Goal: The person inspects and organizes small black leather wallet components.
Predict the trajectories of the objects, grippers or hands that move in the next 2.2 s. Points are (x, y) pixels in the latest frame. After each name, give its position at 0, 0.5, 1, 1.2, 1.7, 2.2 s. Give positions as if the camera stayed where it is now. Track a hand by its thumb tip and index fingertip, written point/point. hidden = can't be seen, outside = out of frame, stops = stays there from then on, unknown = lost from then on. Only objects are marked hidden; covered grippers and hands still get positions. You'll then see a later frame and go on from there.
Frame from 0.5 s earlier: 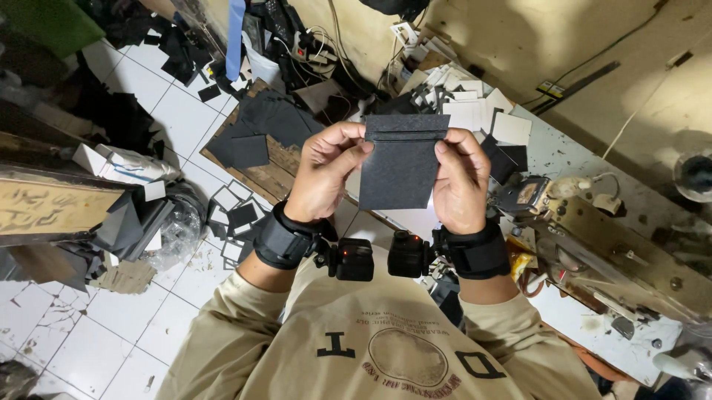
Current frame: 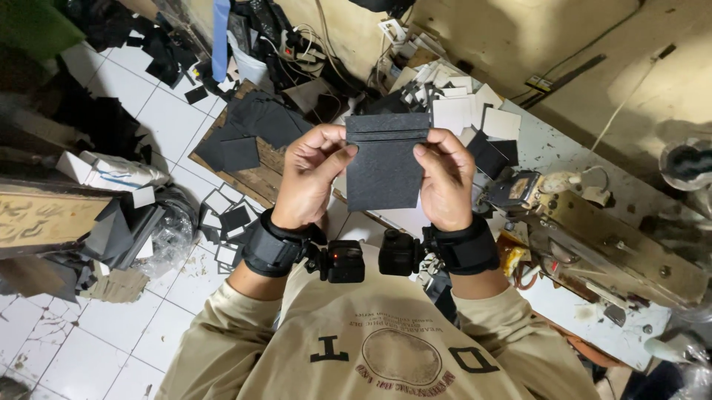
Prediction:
black leather wallet panel with white backing: (386, 161) (386, 163) (382, 158) (375, 156) (366, 150) (362, 159)
left hand: (352, 152)/(354, 139) (361, 158)/(358, 141) (360, 159)/(351, 150) (353, 173)/(348, 161) (332, 186)/(347, 188) (341, 181)/(329, 152)
right hand: (420, 151)/(425, 137) (413, 152)/(419, 143) (401, 156)/(406, 137) (397, 165)/(408, 137) (385, 176)/(424, 128) (385, 184)/(380, 165)

